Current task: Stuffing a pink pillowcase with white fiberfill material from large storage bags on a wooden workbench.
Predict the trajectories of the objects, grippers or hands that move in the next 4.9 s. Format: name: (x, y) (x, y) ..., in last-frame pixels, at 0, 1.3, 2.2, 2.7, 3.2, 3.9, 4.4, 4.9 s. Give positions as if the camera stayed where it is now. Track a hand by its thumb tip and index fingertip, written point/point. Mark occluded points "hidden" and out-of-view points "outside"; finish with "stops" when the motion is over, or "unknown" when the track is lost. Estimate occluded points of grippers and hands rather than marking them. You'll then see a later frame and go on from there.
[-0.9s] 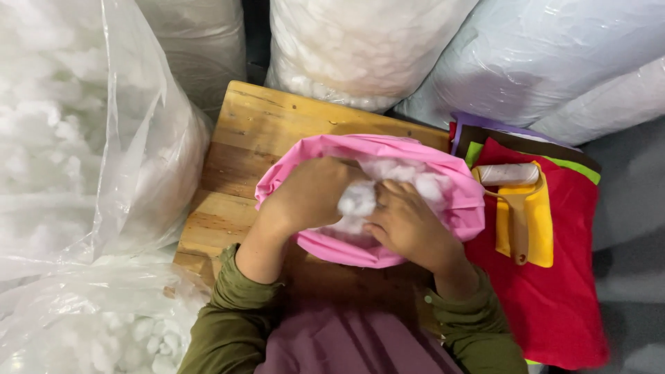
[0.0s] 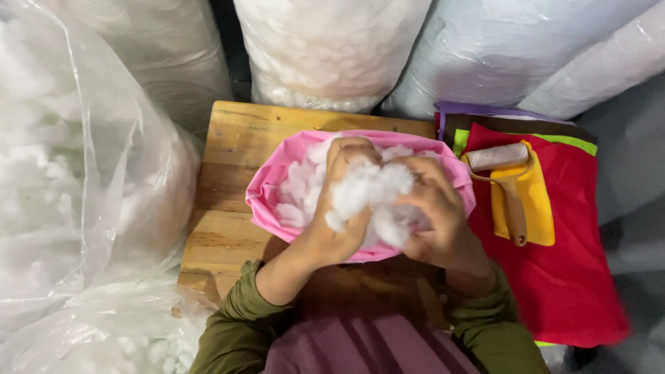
white fiberfill clump: (370, 193) (335, 172) (381, 198) (364, 193) (383, 215) (367, 202) (359, 193) (356, 197)
left hand: (366, 199)/(378, 160) (322, 162)/(330, 136) (381, 214)/(379, 181) (280, 171)/(306, 143) (368, 204)/(381, 192) (371, 205)/(365, 190) (321, 219)/(332, 170) (321, 213)/(332, 173)
right hand: (379, 221)/(391, 199) (396, 184)/(390, 197) (378, 206)/(392, 197) (426, 192)/(450, 201) (387, 206)/(410, 213) (388, 210)/(386, 196) (396, 211)/(384, 192) (388, 196)/(378, 182)

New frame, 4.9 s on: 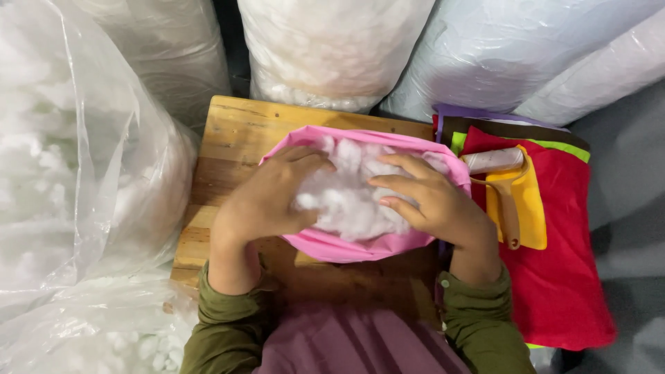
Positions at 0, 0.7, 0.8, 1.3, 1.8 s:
left hand: (318, 213)/(330, 173) (331, 209)/(345, 177) (322, 203)/(334, 162) (326, 218)/(317, 207) (359, 206)/(348, 188)
right hand: (386, 197)/(375, 183) (403, 198)/(392, 190) (402, 194)/(386, 187) (365, 204)/(365, 196) (383, 200)/(378, 182)

